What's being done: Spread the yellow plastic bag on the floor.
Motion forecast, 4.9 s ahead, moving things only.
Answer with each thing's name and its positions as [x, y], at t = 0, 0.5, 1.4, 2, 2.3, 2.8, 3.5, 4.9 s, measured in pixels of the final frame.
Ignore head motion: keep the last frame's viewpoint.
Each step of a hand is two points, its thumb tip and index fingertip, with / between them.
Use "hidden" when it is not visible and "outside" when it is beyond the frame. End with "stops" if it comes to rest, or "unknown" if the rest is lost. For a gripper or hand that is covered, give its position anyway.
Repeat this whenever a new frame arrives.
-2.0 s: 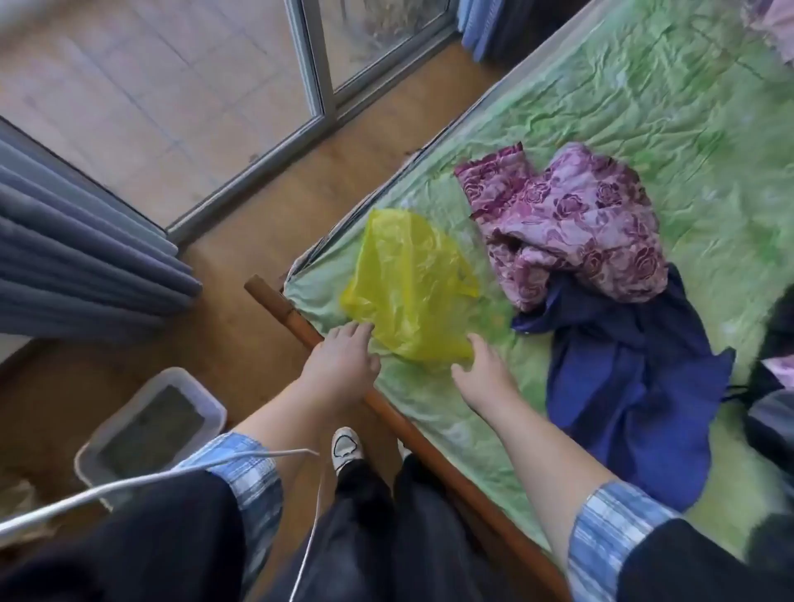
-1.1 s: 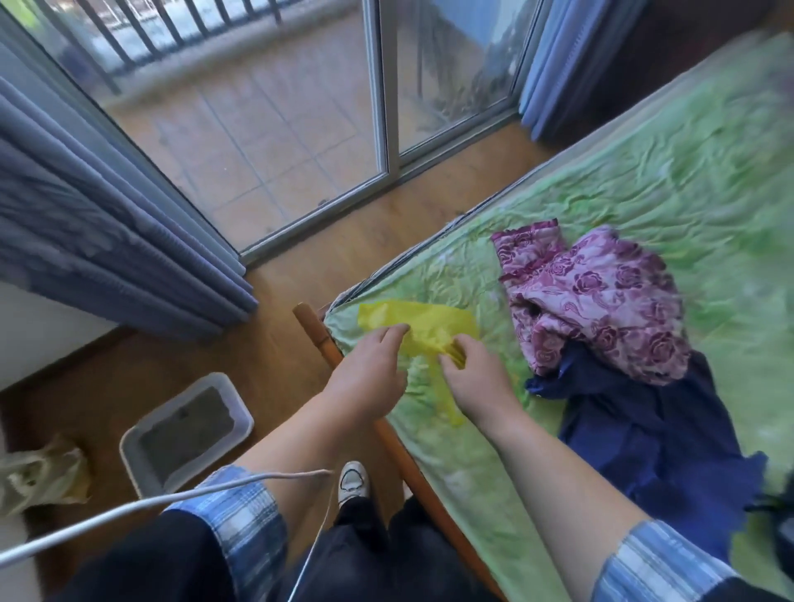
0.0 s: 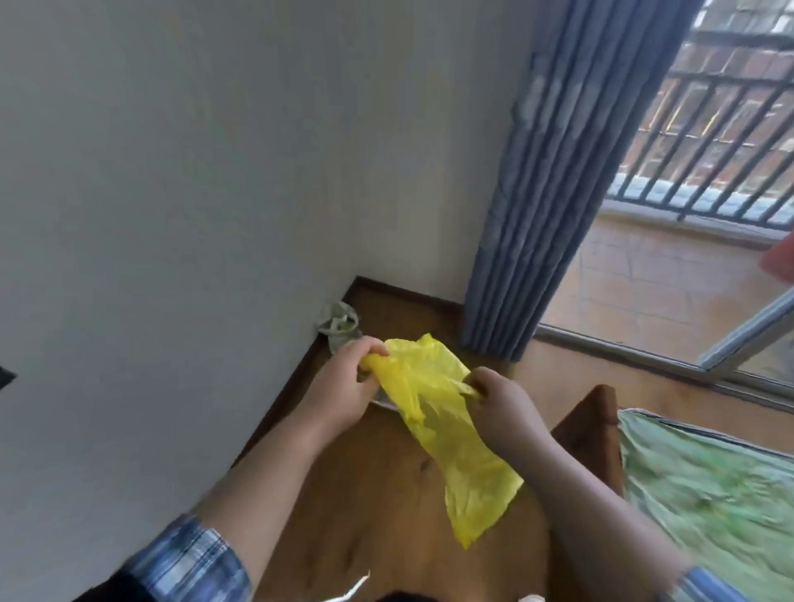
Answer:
yellow plastic bag: [444, 422] [269, 417] [292, 313] [300, 340] [321, 363] [321, 388] [321, 381] [325, 394]
left hand: [388, 374]/[393, 353] [267, 389]/[255, 369] [256, 322]/[257, 317] [294, 343]/[302, 336] [304, 371]/[303, 367] [297, 395]/[300, 391] [318, 400]/[319, 391] [315, 407]/[318, 403]
right hand: [470, 398]/[459, 392] [306, 388]/[298, 393] [343, 306]/[340, 309] [328, 325]/[323, 324] [330, 362]/[352, 352] [346, 381]/[349, 387] [335, 380]/[331, 379] [341, 393]/[338, 394]

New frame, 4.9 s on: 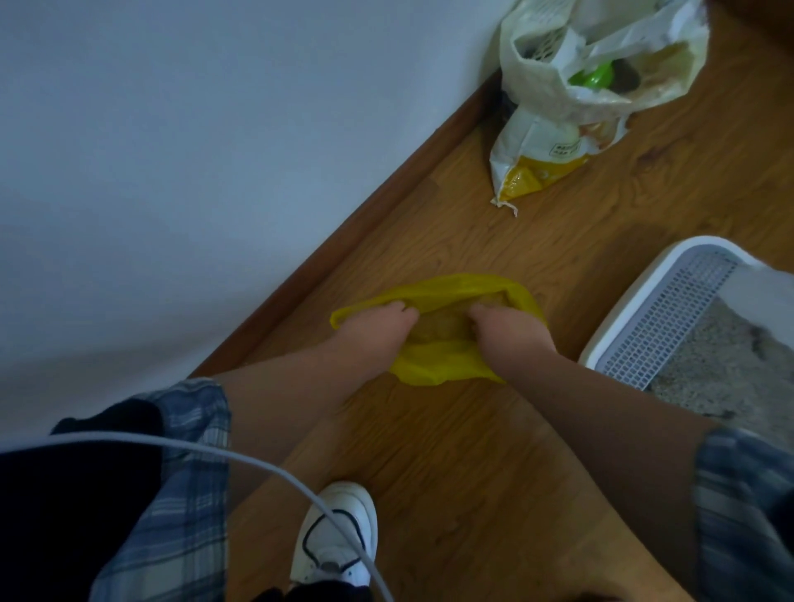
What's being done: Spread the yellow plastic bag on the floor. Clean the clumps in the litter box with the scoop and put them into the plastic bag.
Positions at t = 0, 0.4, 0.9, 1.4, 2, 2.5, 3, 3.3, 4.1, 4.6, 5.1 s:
yellow plastic bag: [440, 329] [440, 337] [448, 343] [443, 350] [447, 321] [483, 313] stops
white slotted litter scoop: [573, 50] [573, 50] [573, 50] [573, 50] [573, 50] [573, 50] [572, 53] [598, 46] [788, 202] outside [781, 443]
left hand: [393, 334]/[404, 323] [392, 361]/[408, 290] [407, 332]/[424, 304] [414, 387]/[413, 299] [418, 346]/[410, 261] [493, 162]/[502, 123] [511, 108]/[513, 64] [510, 144]/[513, 102] [636, 308]/[665, 255] [650, 380]/[683, 332] [657, 376]/[702, 325]
right hand: [483, 325]/[470, 318] [476, 375]/[484, 299] [499, 334]/[482, 309] [458, 395]/[486, 309] [484, 328]/[491, 263] [673, 102]/[669, 71] [627, 27]/[632, 23] [658, 63]/[657, 31] outside outside outside

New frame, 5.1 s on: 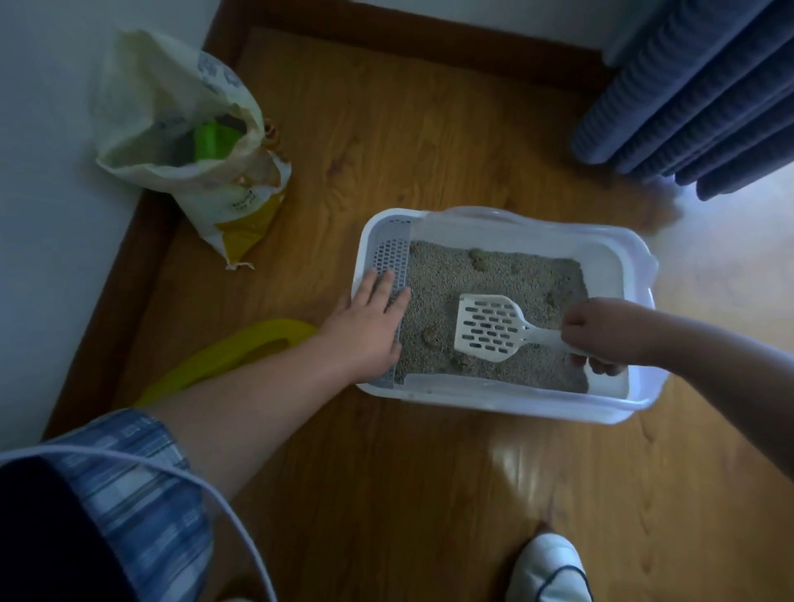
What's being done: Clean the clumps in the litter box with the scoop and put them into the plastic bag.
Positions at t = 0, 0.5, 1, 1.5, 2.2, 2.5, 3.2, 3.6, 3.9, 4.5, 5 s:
white slotted litter scoop: [506, 330] [504, 339] [446, 341] [435, 331] [474, 319] [468, 320] [467, 311] [398, 298] [301, 336] [254, 364] [414, 280]
left hand: [399, 337]/[406, 280] [399, 348]/[400, 285] [395, 354]/[399, 286] [394, 353]/[399, 286] [391, 353]/[397, 287] [391, 352]/[397, 287] [391, 353]/[395, 294] [317, 363]/[325, 313] [182, 418]/[189, 364] [151, 449]/[153, 395] [325, 344]/[335, 300]
right hand: [572, 337]/[579, 355] [543, 340]/[567, 360] [481, 347]/[499, 366] [461, 344]/[484, 361] [514, 341]/[543, 364] [509, 341]/[533, 367] [507, 339]/[531, 366] [436, 325]/[465, 356] [335, 351]/[357, 362] [289, 372]/[290, 366] [457, 305]/[474, 330]

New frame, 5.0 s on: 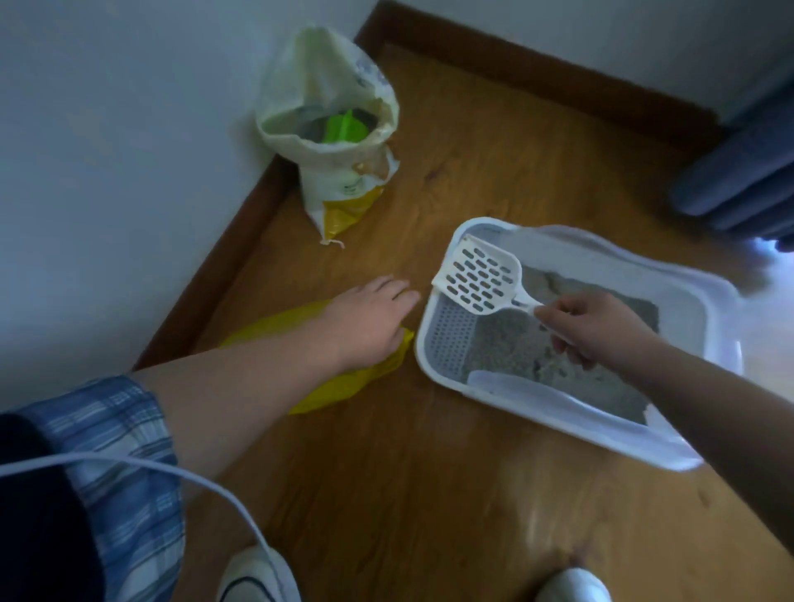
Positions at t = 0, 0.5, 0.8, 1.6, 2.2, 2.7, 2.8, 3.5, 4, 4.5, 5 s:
white slotted litter scoop: [491, 283] [620, 333] [600, 318] [555, 309] [578, 306] [562, 303] [562, 304] [531, 297] [575, 307] [578, 303] [544, 297]
left hand: [403, 323]/[417, 286] [490, 325]/[495, 281] [481, 314]/[492, 269] [473, 322]/[485, 267] [474, 322]/[486, 267] [472, 321]/[485, 266] [473, 321]/[487, 266] [473, 323]/[486, 268] [472, 323]/[484, 268] [469, 322]/[483, 270] [444, 304]/[458, 268]
right hand: [537, 311]/[550, 337] [657, 355]/[664, 384] [627, 334]/[628, 356] [578, 328]/[580, 348] [616, 314]/[633, 336] [597, 315]/[601, 338] [596, 313]/[606, 338] [562, 326]/[562, 345] [613, 348]/[614, 368] [616, 345]/[620, 372] [585, 339]/[590, 370]

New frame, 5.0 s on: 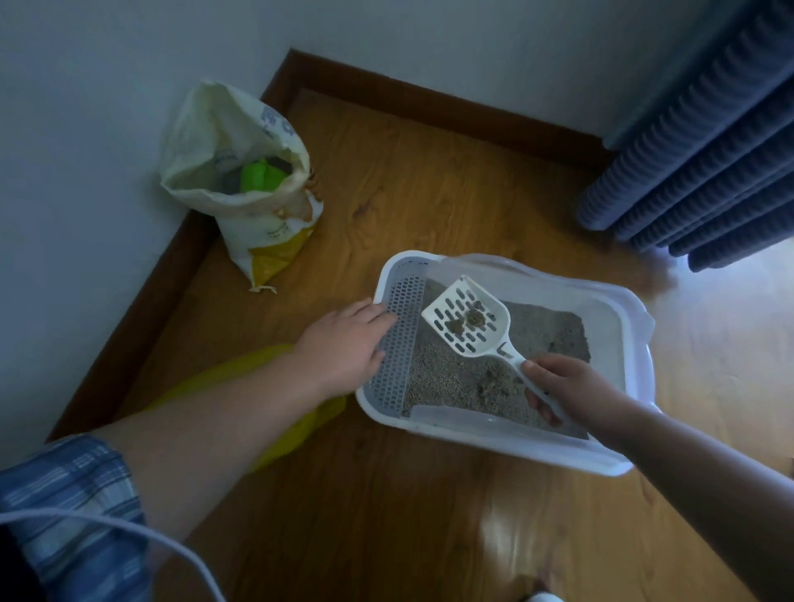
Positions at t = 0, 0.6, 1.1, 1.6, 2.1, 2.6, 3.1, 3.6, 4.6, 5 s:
white slotted litter scoop: [479, 326] [249, 395] [326, 322] [579, 387] [537, 396] [476, 391] [499, 372] [467, 360] [240, 402] [326, 335]
left hand: [385, 343]/[396, 304] [118, 411]/[137, 372] [234, 379]/[254, 342] [425, 382]/[435, 342] [410, 387]/[423, 333] [409, 387]/[423, 334] [410, 387]/[423, 334] [371, 358]/[387, 310] [157, 381]/[167, 328] [249, 361]/[266, 314]
right hand: [520, 364]/[528, 394] [304, 395]/[305, 389] [370, 339]/[390, 361] [629, 400]/[654, 425] [567, 391]/[597, 414] [508, 402]/[522, 424] [545, 393]/[559, 416] [523, 379]/[546, 406] [306, 397]/[281, 379] [375, 350]/[386, 368]

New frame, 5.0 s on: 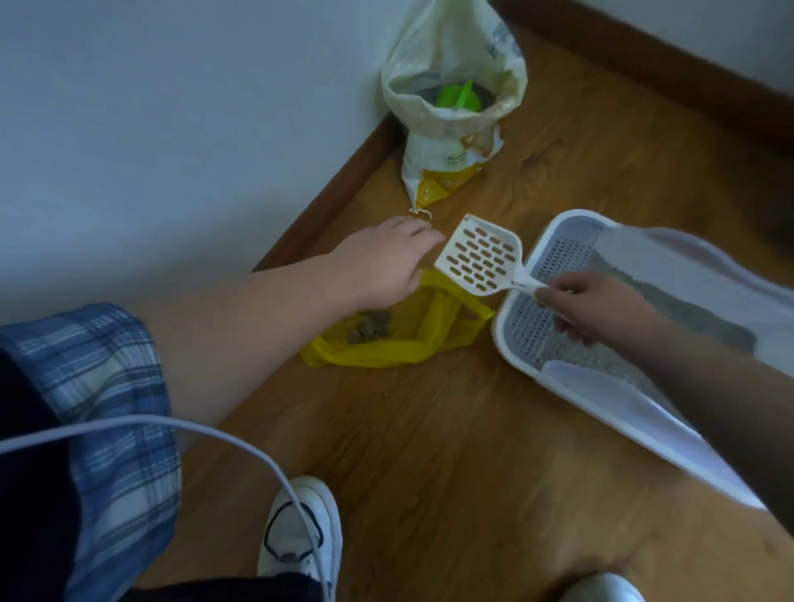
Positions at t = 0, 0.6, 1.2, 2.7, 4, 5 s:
white slotted litter scoop: [491, 262] [723, 351] [740, 406] [712, 344] [625, 286] [435, 262]
left hand: [420, 265]/[442, 227] [575, 323]/[589, 289] [562, 314]/[583, 276] [557, 315]/[582, 268] [520, 283]/[537, 252] [344, 285]/[358, 257]
right hand: [538, 289]/[542, 309] [777, 380]/[782, 414] [775, 430]/[755, 435] [705, 374]/[698, 381] [644, 326]/[635, 317] [475, 279]/[468, 269]

